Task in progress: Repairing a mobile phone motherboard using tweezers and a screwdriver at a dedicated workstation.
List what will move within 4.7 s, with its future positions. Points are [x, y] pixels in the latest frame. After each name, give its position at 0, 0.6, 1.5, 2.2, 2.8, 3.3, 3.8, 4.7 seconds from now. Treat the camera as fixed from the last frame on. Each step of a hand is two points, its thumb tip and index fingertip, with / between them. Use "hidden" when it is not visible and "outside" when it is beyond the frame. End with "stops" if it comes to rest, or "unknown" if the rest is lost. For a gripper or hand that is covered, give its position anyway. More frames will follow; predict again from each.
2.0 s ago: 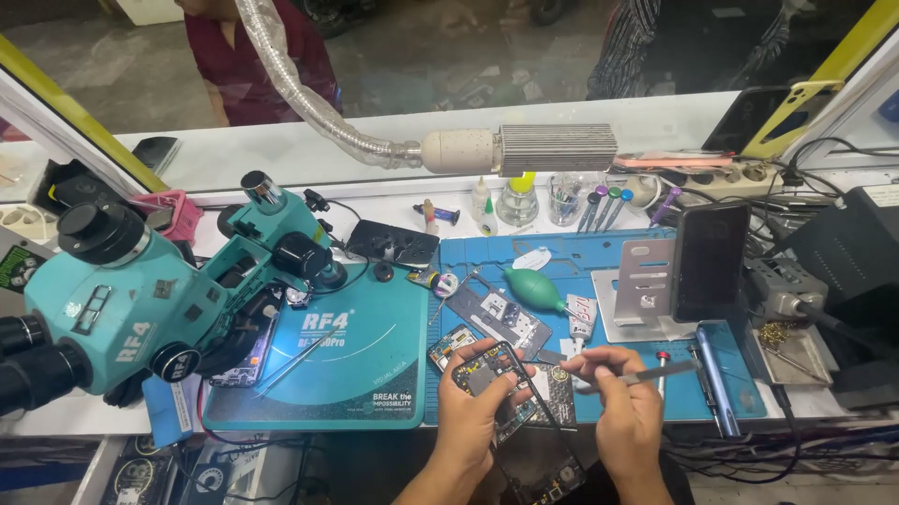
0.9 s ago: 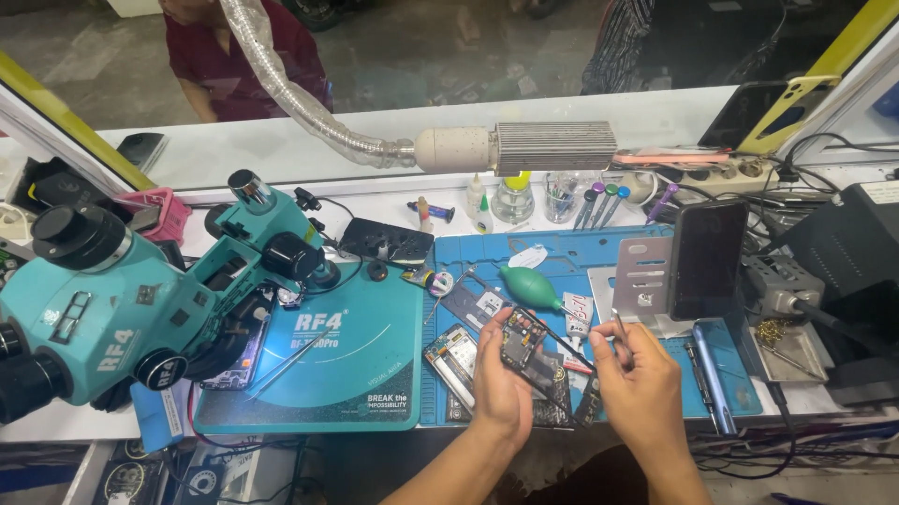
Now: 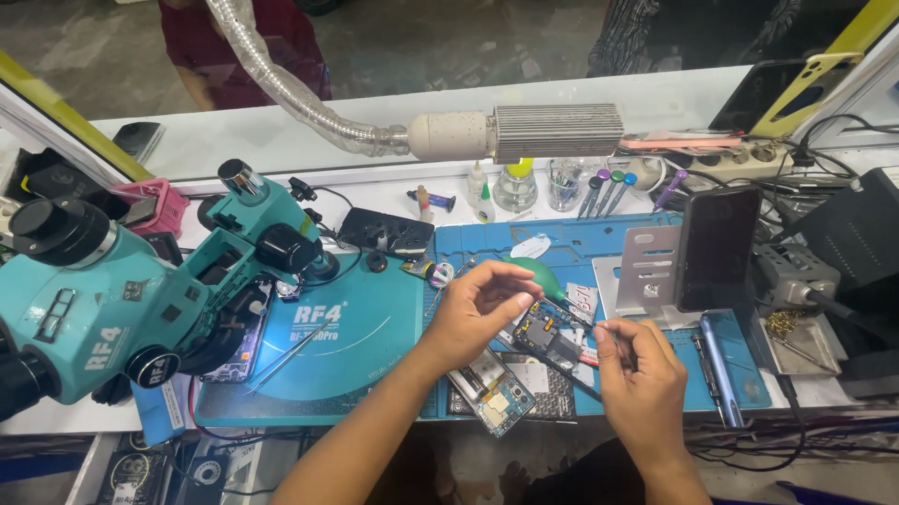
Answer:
black phone mid-frame: [567, 348] [525, 308] stops
metal scalpel: [578, 336] [544, 336] [567, 317] [572, 306] [569, 305] [571, 309] stops
left hand: [526, 299]/[532, 281] [528, 291]/[519, 280] [521, 280]/[516, 272] [520, 275]/[517, 267] [520, 276]/[518, 268] [520, 273]/[517, 264] [518, 271]/[519, 259] [523, 280]/[516, 252]
right hand: [601, 334]/[602, 329] [540, 296]/[537, 283] [537, 279]/[540, 269] [539, 278]/[536, 271] [540, 276]/[535, 272] [536, 278]/[533, 270] stops

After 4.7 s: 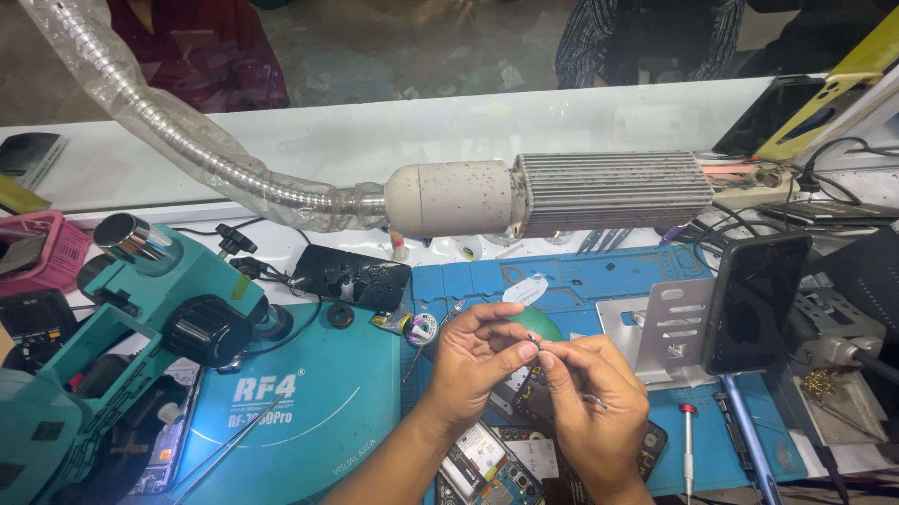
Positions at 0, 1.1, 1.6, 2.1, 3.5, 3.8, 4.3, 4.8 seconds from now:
metal scalpel: [594, 403] [649, 416] [627, 427] [603, 421] [610, 421] [598, 418] [631, 414] [580, 421]
tiny phone button part: [535, 339] [526, 329] [520, 329] [525, 332] [527, 334] [524, 332] [527, 332] [519, 330]
left hand: [532, 350]/[521, 312] [524, 337]/[509, 289] [518, 332]/[503, 283] [522, 335]/[506, 284] [521, 337]/[499, 276] [520, 337]/[499, 274] [521, 337]/[481, 279] [510, 335]/[462, 289]
right hand: [545, 355]/[543, 347] [627, 368]/[561, 357] [567, 366]/[565, 348] [552, 379]/[580, 393] [564, 377]/[591, 383] [552, 380]/[577, 383] [581, 366]/[609, 383] [533, 373]/[551, 380]

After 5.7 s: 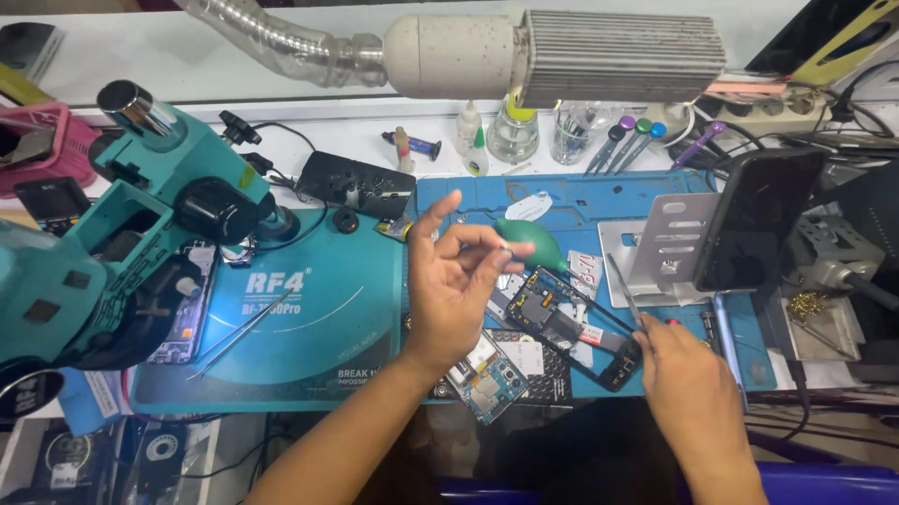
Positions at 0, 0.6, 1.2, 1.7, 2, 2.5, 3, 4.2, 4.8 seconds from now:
black phone mid-frame: [575, 328] [575, 328] [575, 328] [575, 328] [575, 328] [568, 333] [596, 309] [571, 323] [571, 323]
tiny phone button part: [506, 248] [459, 417] [401, 403] [395, 403] [436, 411] [452, 414] [435, 414] [447, 428] [369, 429]
opened phone with exposed motherboard: [482, 373] [468, 356] [443, 362] [448, 363] [462, 362] [467, 364] [462, 364] [457, 360] [515, 318]
black printed packet with white label: [527, 366] [527, 366] [527, 370] [537, 371] [532, 378] [549, 403] stops
left hand: [502, 255]/[461, 197] [458, 422]/[423, 373] [402, 409]/[365, 359] [396, 409]/[366, 358] [440, 414]/[409, 366] [453, 418]/[424, 369] [435, 420]/[408, 372] [445, 434]/[420, 393] [365, 435]/[331, 402]
right hand: [642, 343]/[647, 319] [492, 434]/[525, 383] [507, 428]/[512, 403] [525, 409]/[535, 394] [542, 401]/[553, 375] [581, 381]/[598, 326] [612, 352]/[625, 297] [444, 399]/[491, 333] [510, 365]/[546, 288]

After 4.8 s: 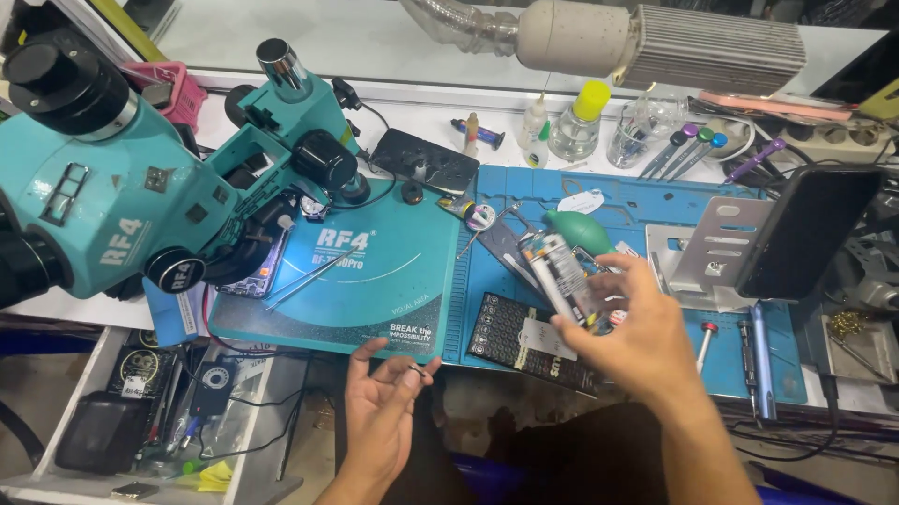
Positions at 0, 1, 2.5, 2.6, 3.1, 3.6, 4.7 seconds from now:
tiny phone button part: [417, 370] hidden [453, 300] [456, 302] [552, 308] [560, 306] [559, 305]
opened phone with exposed motherboard: [565, 285] [652, 299] [498, 332] [500, 333] [511, 338] stops
black printed packet with white label: [534, 345] [542, 341] [501, 341] stops
left hand: [414, 373]/[387, 343] [502, 376]/[503, 351] [452, 307]/[422, 274] [453, 307]/[424, 274] [545, 309]/[516, 264] [556, 306]/[524, 262] [555, 304]/[525, 261]
right hand: [557, 325]/[596, 263] [644, 341]/[687, 272] [574, 349]/[549, 338] [575, 350]/[550, 338] [583, 297]/[571, 300] [584, 305]/[571, 299] [579, 306]/[566, 297]

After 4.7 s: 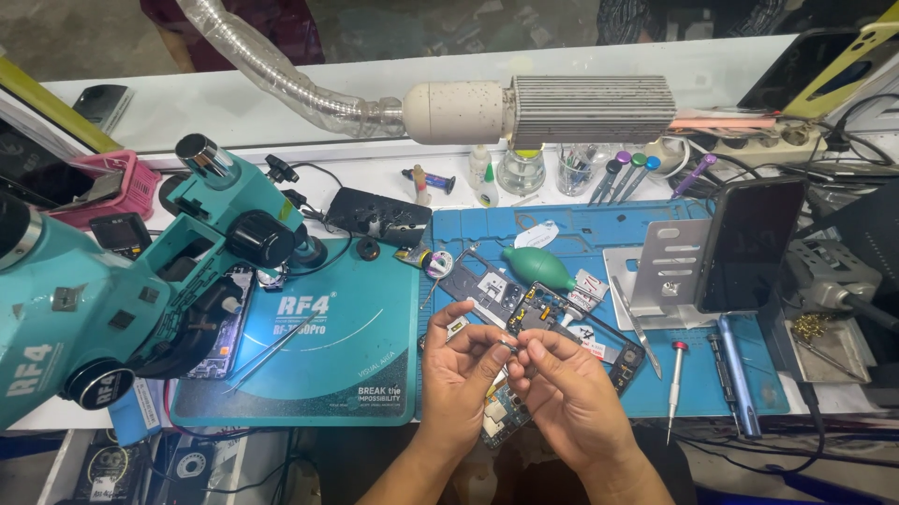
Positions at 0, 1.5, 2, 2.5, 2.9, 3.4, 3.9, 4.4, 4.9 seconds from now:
tiny phone button part: [513, 348] [479, 365] hidden hidden hidden hidden hidden hidden hidden
left hand: [506, 349]/[474, 308] [464, 376]/[440, 347] [330, 436]/[329, 426] [260, 366]/[255, 349] [218, 343]/[141, 312] unknown
right hand: [534, 346]/[520, 338] [494, 371]/[495, 364] [497, 370]/[484, 357] [535, 361]/[532, 349] [519, 368]/[518, 354] [358, 350]/[361, 345] [233, 382]/[253, 328] [179, 425]/[215, 355] [305, 429]/[311, 370]

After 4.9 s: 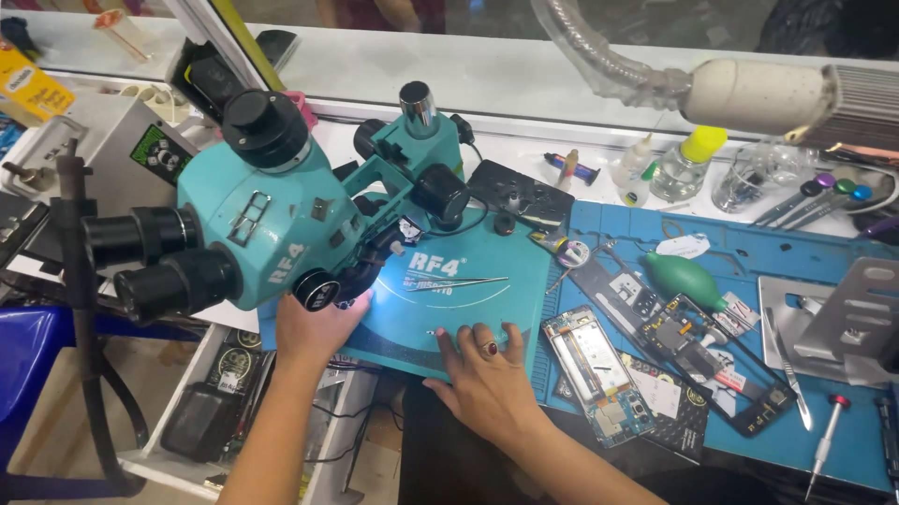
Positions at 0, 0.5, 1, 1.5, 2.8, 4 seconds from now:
small white notched strip: hidden hidden hidden hidden [409, 338] [494, 321]
left hand: [387, 292]/[349, 279] [445, 335]/[447, 328] [449, 330]/[435, 334] [310, 278]/[316, 276] [407, 361]/[412, 353] [472, 335]/[482, 339]
right hand: [428, 384]/[443, 330] [441, 384]/[457, 329] [455, 347]/[455, 340] [460, 333]/[462, 332] [453, 360]/[447, 364] [496, 342]/[491, 338]

